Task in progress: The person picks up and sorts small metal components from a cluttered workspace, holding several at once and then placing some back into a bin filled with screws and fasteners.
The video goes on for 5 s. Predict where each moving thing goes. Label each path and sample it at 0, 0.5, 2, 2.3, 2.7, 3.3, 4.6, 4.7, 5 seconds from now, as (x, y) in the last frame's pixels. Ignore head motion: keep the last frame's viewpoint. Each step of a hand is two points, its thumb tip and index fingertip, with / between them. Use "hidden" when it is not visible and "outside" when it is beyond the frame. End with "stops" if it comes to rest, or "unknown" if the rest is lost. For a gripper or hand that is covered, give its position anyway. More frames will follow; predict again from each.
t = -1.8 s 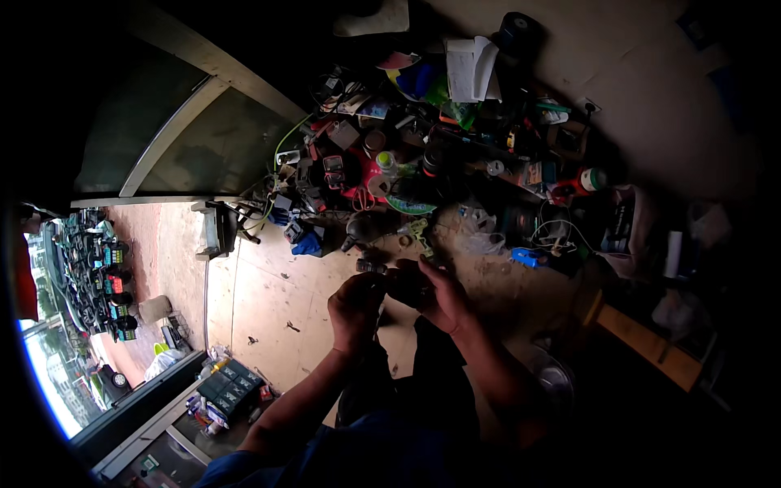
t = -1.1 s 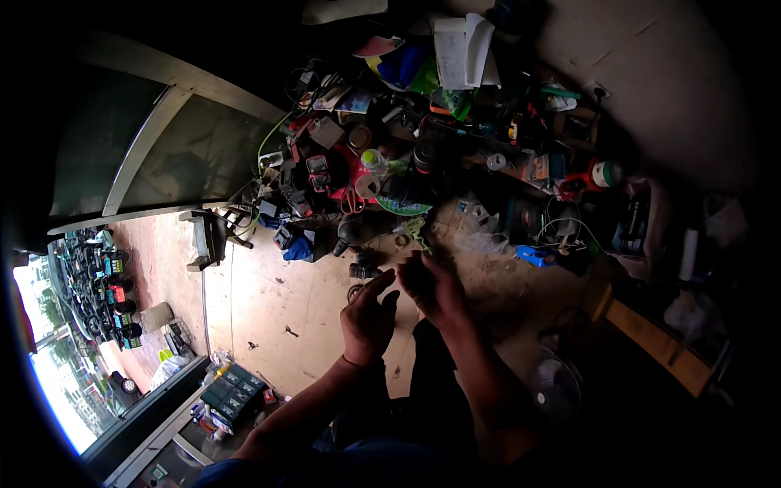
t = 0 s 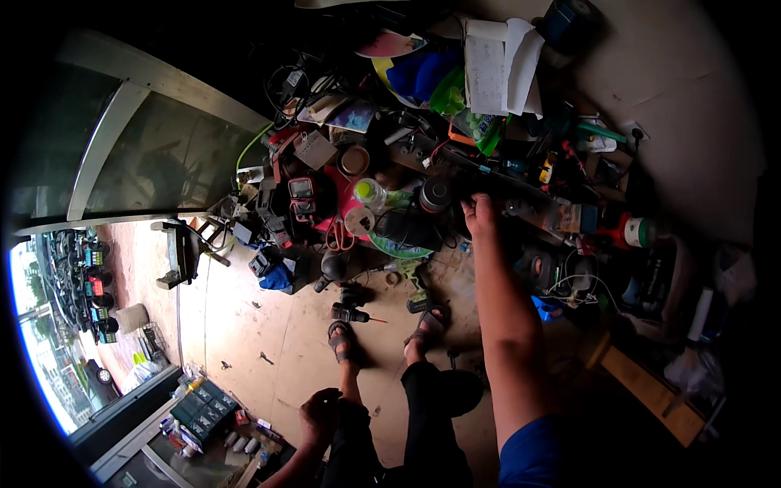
small clear plastic bag: hidden (350, 406) hidden hidden hidden hidden hidden hidden outside
left hand: (335, 398)/(336, 394) (329, 363)/(331, 344) outside outside outside outside outside stops
right hand: (474, 195)/(477, 186) (353, 411)/(347, 388) outside/(316, 472) outside outside outside outside outside outside

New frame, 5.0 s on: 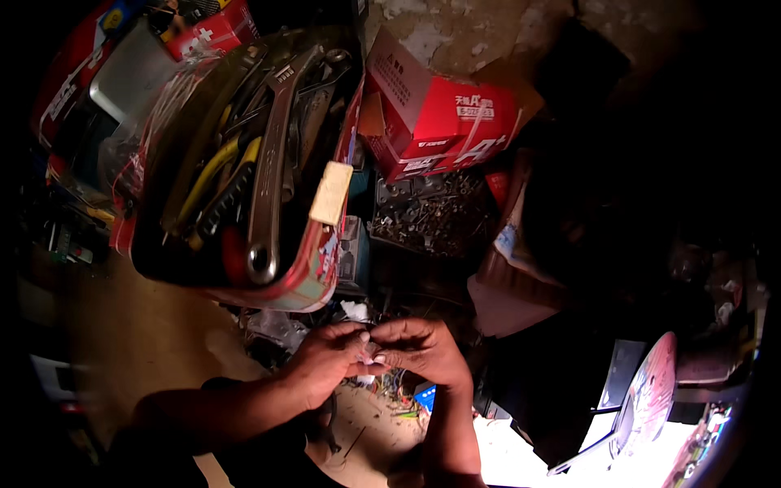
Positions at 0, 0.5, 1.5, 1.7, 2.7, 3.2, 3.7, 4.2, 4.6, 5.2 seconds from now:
small clear plastic bag: (369, 355) (409, 410) hidden hidden (369, 362) (370, 367) (371, 373) (367, 368) (365, 368) (362, 360)
small silver bolt: hidden hidden hidden hidden (399, 316) (413, 333) (404, 326) (394, 319) (386, 313) (385, 307)
small silver nut: hidden hidden hidden hidden (407, 313) (419, 328) (410, 323) (401, 318) (394, 314) (394, 302)
left hand: (368, 335)/(379, 336) (415, 393)/(435, 394) (417, 409)/(423, 399) (414, 402)/(423, 392) (396, 321)/(405, 304) (410, 342)/(411, 336) (398, 336)/(391, 333) (395, 327)/(392, 325) (384, 317)/(400, 309) (389, 318)/(390, 304)
right hand: (382, 357)/(375, 336) (416, 235)/(429, 226) (429, 220)/(436, 213) (410, 215)/(418, 210) (409, 318)/(400, 305) (418, 330)/(403, 329) (404, 325)/(387, 324) (403, 319)/(393, 323) (411, 310)/(404, 315) (401, 297)/(392, 308)

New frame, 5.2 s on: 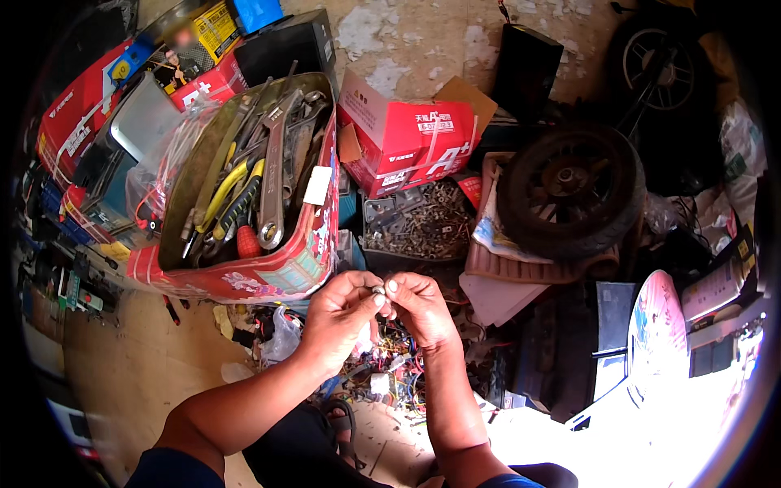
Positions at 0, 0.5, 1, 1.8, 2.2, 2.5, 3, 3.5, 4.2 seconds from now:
small clear plastic bag: (362, 342) (366, 358) hidden hidden hidden hidden (362, 339) (357, 344) (374, 348)
small silver bolt: (377, 290) (394, 317) (415, 356) (399, 342) (394, 317) (388, 305) (376, 293) (386, 308) (398, 312)
small silver nut: (386, 289) (429, 265) hidden hidden hidden hidden hidden hidden hidden
small metal nut: hidden hidden hidden (422, 235) (434, 241) (426, 252) (382, 293) hidden hidden
left hand: (381, 299)/(381, 288) (392, 318)/(390, 312) (416, 363)/(421, 353) (395, 350)/(399, 341) (392, 321)/(395, 316) (388, 306)/(390, 309) (377, 296)/(384, 298) (380, 310)/(383, 308) (393, 313)/(397, 313)
right hand: (391, 284)/(385, 296) (428, 267)/(427, 264) (437, 258)/(441, 250) (419, 235)/(422, 234) (445, 247)/(434, 237) (434, 257)/(423, 253) (391, 294)/(382, 289) (421, 249)/(432, 231) (396, 232)/(399, 222)

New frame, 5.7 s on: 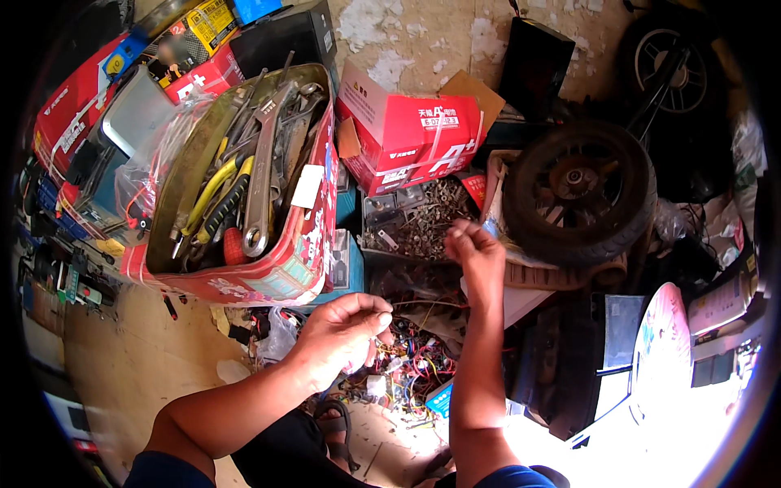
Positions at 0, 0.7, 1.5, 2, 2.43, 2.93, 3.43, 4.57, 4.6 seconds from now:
small clear plastic bag: (355, 359) (357, 347) (351, 366) (348, 364) (356, 357) (353, 347) (353, 340) (359, 364) (357, 366)
small silver bolt: (387, 316) (376, 299) (375, 322) (370, 323) (374, 312) (372, 300) (373, 298) (381, 315) (381, 320)
small metal fastener: (453, 231) (378, 285) hidden hidden hidden hidden hidden hidden hidden
small metal nut: hidden hidden hidden hidden (413, 244) (417, 260) (394, 289) (406, 299) (415, 286)
left hand: (382, 316)/(388, 317) (372, 305)/(378, 301) (374, 330)/(380, 320) (370, 329)/(376, 320) (374, 319)/(380, 311) (367, 304)/(377, 294) (362, 302)/(376, 292) (379, 321)/(386, 320) (381, 324)/(387, 320)
right hand: (455, 233)/(451, 226) (391, 285)/(381, 275) (424, 234)/(424, 234) (422, 235)/(427, 236) (419, 246)/(424, 235) (423, 264)/(420, 252) (401, 293)/(393, 281) (414, 298)/(410, 287) (421, 289)/(420, 278)

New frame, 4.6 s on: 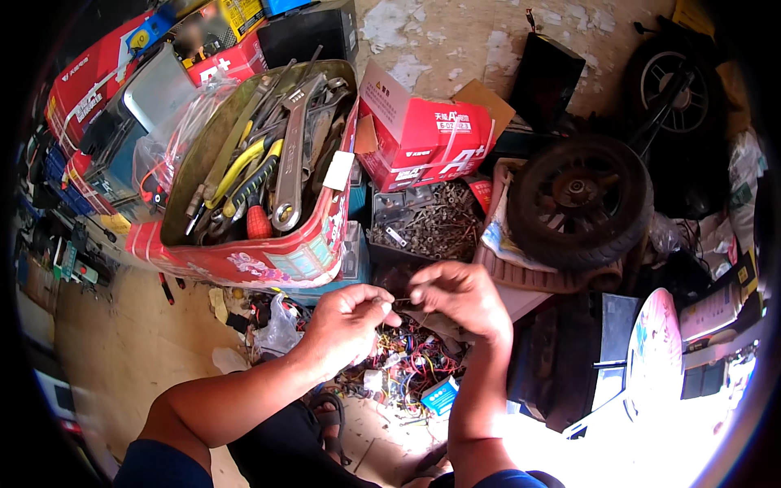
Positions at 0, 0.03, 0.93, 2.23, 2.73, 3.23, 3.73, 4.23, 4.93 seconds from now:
small clear plastic bag: (365, 350) (363, 352) (362, 366) (356, 343) (360, 354) (360, 356) (360, 356) (363, 356) (356, 356)
small silver bolt: (389, 304) (389, 309) (378, 319) (381, 309) (390, 316) (385, 321) (386, 322) (387, 323) (379, 323)
left hand: (388, 309)/(393, 309) (389, 312)/(394, 309) (385, 325)/(391, 318) (379, 311)/(385, 309) (385, 320)/(392, 319) (383, 326)/(394, 323) (384, 325)/(392, 325) (386, 327)/(394, 326) (379, 327)/(387, 326)
right hand: (420, 290)/(417, 279) (427, 281)/(426, 272) (431, 222)/(434, 224) (412, 281)/(409, 276) (478, 223)/(479, 213) (457, 225)/(458, 213) (457, 215)/(456, 206) (442, 235)/(444, 237) (437, 223)/(434, 228)

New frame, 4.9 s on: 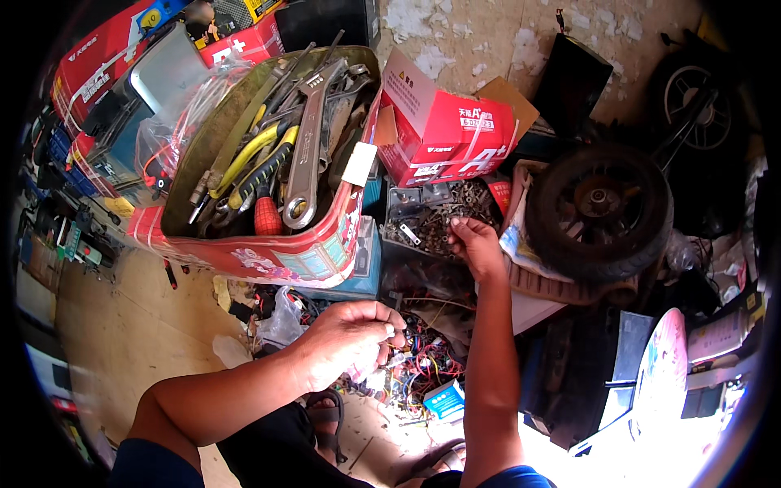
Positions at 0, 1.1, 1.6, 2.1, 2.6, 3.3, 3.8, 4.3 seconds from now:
small clear plastic bag: (365, 360) (363, 343) (359, 336) (363, 340) (369, 349) (372, 364) hidden hidden
small silver bolt: (392, 327) (399, 299) (383, 297) (385, 299) (389, 302) (405, 321) hidden hidden
small metal clip nut: (455, 221) (439, 251) (413, 287) (393, 294) hidden hidden hidden hidden
left hand: (391, 331)/(400, 330) (383, 302)/(404, 292) (375, 299)/(390, 290) (380, 300)/(393, 291) (384, 300)/(389, 296) (403, 328)/(415, 325) (449, 396)/(449, 408) (472, 393)/(472, 399)
right hand: (455, 222)/(451, 227) (451, 252)/(441, 243) (429, 288)/(416, 278) (402, 294)/(397, 293) (408, 274)/(370, 293) (399, 303)/(397, 291) (465, 258)/(465, 253) (456, 230)/(460, 226)

